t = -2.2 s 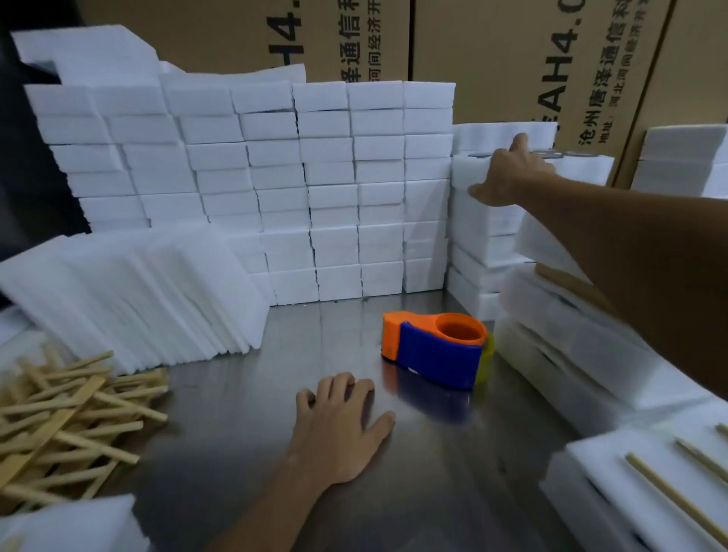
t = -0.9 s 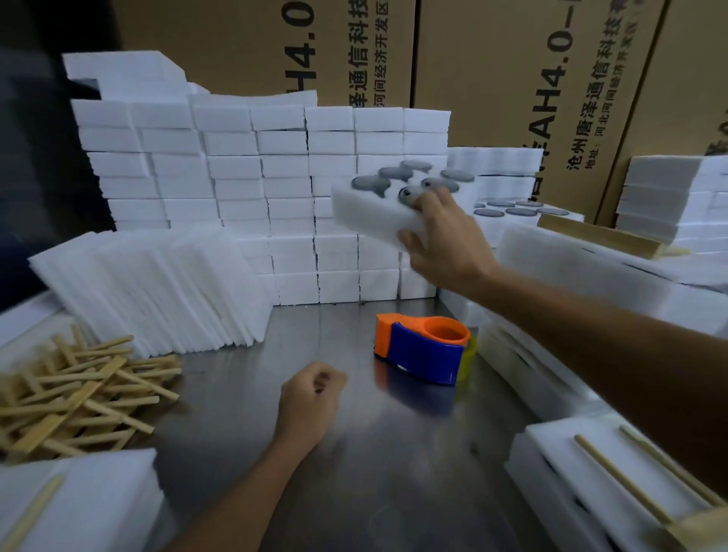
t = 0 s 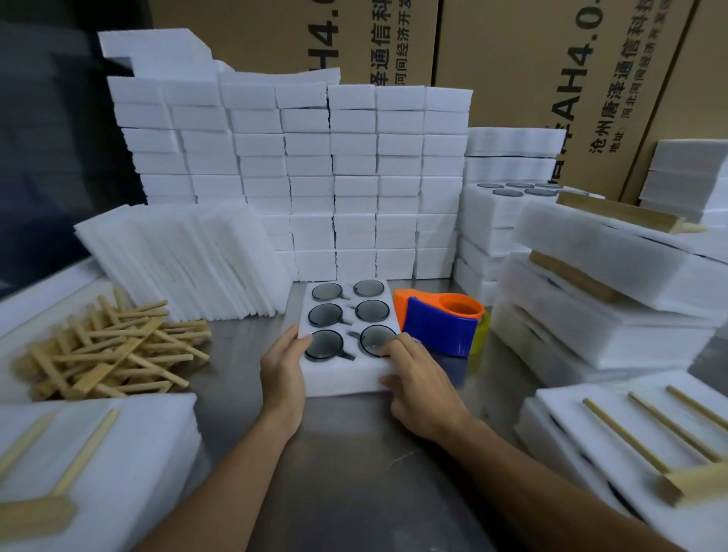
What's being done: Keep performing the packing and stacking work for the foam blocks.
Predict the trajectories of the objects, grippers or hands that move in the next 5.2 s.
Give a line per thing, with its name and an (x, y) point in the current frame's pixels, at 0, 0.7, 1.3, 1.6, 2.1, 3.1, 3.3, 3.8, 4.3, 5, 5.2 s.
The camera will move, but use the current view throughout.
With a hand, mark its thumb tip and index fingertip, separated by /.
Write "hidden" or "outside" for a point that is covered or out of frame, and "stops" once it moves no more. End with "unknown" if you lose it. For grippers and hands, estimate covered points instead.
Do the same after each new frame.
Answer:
white foam block holding six glass cups: (347, 339) (347, 342) (350, 351) (350, 351) (350, 351) (350, 351) (350, 351) (350, 351) (350, 351) (352, 376) (352, 375)
thin white foam sheet: hidden hidden hidden (261, 254) (272, 251) (357, 250) (360, 293) (348, 316) (350, 323) stops
left hand: (310, 335)/(307, 321) (309, 346)/(309, 334) (259, 246)/(245, 227) (242, 240)/(223, 231) (258, 224)/(252, 216) (302, 250)/(314, 243) (306, 299)/(319, 290) (304, 350)/(312, 340) (315, 356)/(311, 343) (316, 344)/(310, 330) (326, 344)/(309, 332)
right hand: (387, 380)/(382, 361) (391, 345)/(390, 334) (420, 327)/(412, 332) (413, 321)/(408, 330) (416, 320)/(409, 330) (428, 332)/(420, 336) (431, 318)/(417, 330) (388, 335)/(391, 313) (381, 345)/(393, 321) (378, 340)/(390, 327) (379, 335)/(389, 329)

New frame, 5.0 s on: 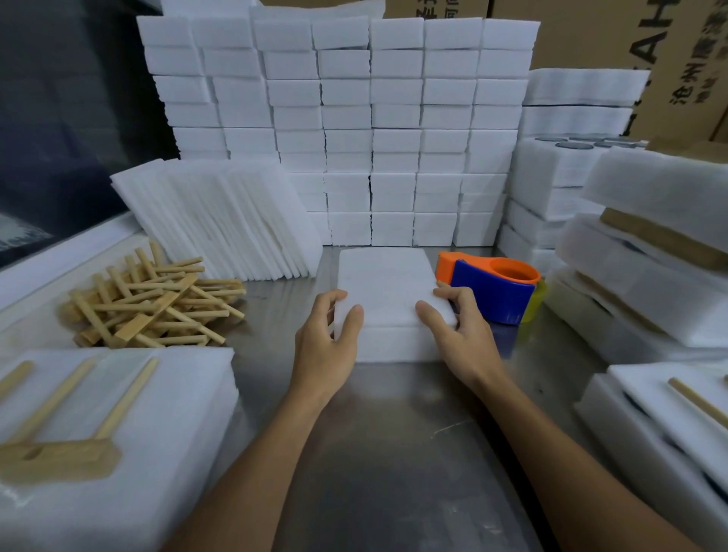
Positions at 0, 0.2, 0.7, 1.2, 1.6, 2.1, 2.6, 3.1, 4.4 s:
wooden three-peg rack: (165, 307) (165, 307) (165, 307) (165, 307) (165, 307) (211, 303) (236, 296) (278, 285) (397, 270)
left hand: (355, 306)/(348, 291) (365, 306)/(347, 293) (343, 293)/(346, 307) (266, 325)/(243, 320) (252, 305)/(255, 293) (277, 291)/(267, 274) (247, 301)/(234, 310) (246, 298)/(238, 278) (359, 275)/(364, 266)
right hand: (421, 305)/(434, 292) (422, 300)/(432, 294) (427, 304)/(432, 283) (426, 304)/(431, 284) (426, 303)/(431, 282) (425, 303)/(432, 284) (426, 303)/(433, 283) (426, 302)/(432, 283) (433, 287)/(428, 285)

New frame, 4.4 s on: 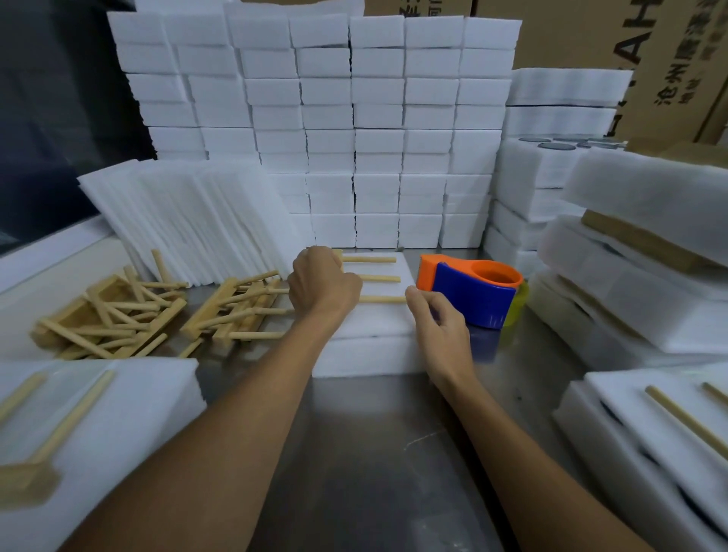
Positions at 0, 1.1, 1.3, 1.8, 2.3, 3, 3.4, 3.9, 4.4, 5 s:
orange and blue tape dispenser: (472, 290) (472, 290) (472, 290) (472, 290) (459, 286) (433, 233) (418, 238) (413, 252) (420, 255) (421, 263)
left hand: (336, 279)/(342, 270) (344, 279)/(349, 263) (349, 283)/(347, 274) (366, 283)/(349, 266) (370, 291)/(346, 263) (333, 256)/(340, 262) (380, 227)/(372, 206) (345, 235)/(348, 242) (342, 233)/(353, 240) (345, 264)/(356, 265)
right hand: (411, 291)/(407, 289) (407, 299)/(409, 288) (408, 300)/(410, 290) (429, 275)/(413, 296) (457, 290)/(474, 291) (442, 238)/(454, 224) (425, 236)/(435, 229) (417, 239)/(435, 250) (419, 234)/(441, 248) (401, 233)/(431, 252)

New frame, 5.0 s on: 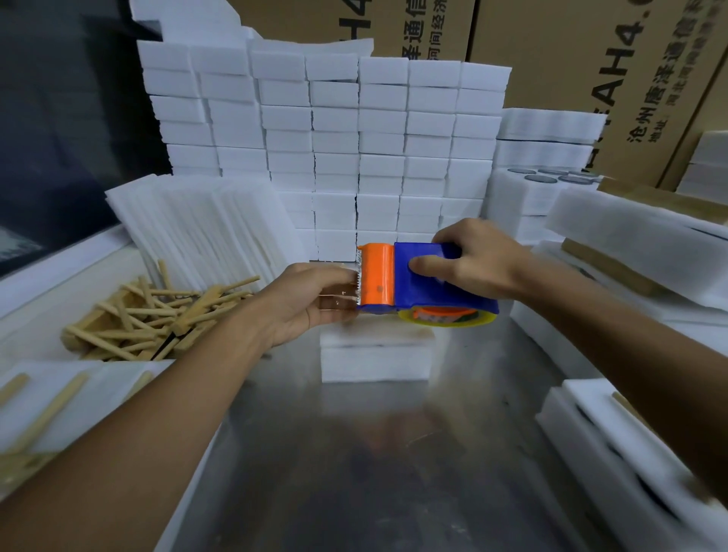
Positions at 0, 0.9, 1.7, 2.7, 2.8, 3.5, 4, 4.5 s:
orange and blue tape dispenser: (425, 282) (434, 248) (434, 246) (412, 262) (409, 264) (409, 272) stops
left hand: (357, 280)/(366, 282) (305, 232)/(303, 239) (293, 195)/(294, 203) (282, 295)/(285, 292) (280, 297)/(283, 293) (319, 318)/(314, 329) (318, 316)/(319, 323) (322, 309)/(326, 312)
right hand: (408, 256)/(433, 273) (394, 212)/(430, 235) (421, 211)/(429, 246) (368, 252)/(400, 243) (365, 254)/(397, 245) (365, 261)/(398, 248) stops

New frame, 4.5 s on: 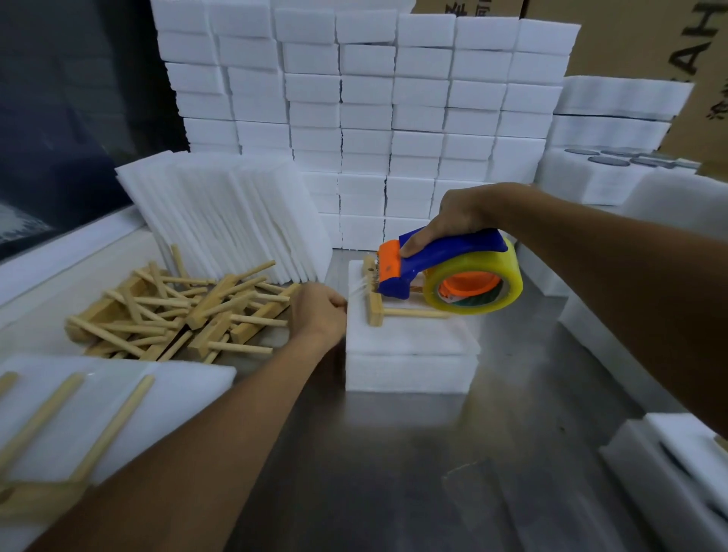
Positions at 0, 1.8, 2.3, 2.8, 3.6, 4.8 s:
orange and blue tape dispenser: (449, 271) hidden hidden (530, 288) (586, 269) hidden
left hand: (347, 306)/(350, 308) (401, 310)/(389, 262) (397, 306)/(388, 261) (397, 307)/(388, 262) (414, 301)/(387, 259) (415, 304)/(386, 258)

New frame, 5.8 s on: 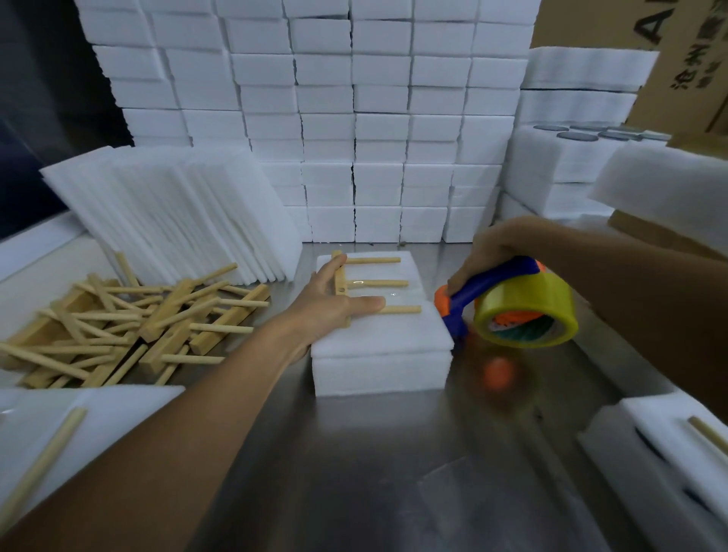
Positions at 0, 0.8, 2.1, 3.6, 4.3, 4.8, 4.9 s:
white foam block holding six glass cups: (380, 369) (380, 369) (380, 369) (377, 372) (168, 393) outside outside
thin white foam sheet: (380, 318) (380, 318) (380, 318) (373, 311) (135, 299) outside outside
wooden three-peg rack: (365, 285) (365, 285) (365, 285) (359, 284) (67, 272) outside outside
orange and blue tape dispenser: (506, 302) (488, 282) (486, 313) (504, 325) stops
left hand: (385, 296)/(350, 248) (373, 285)/(338, 299) (360, 279)/(342, 288) (342, 281)/(324, 310) outside/(24, 320) outside outside
right hand: (451, 296)/(475, 277) (467, 255)/(515, 274) (468, 269)/(489, 269) (401, 297)/(396, 309) (259, 273)/(241, 293) (79, 299)/(74, 325) (71, 294)/(64, 329)

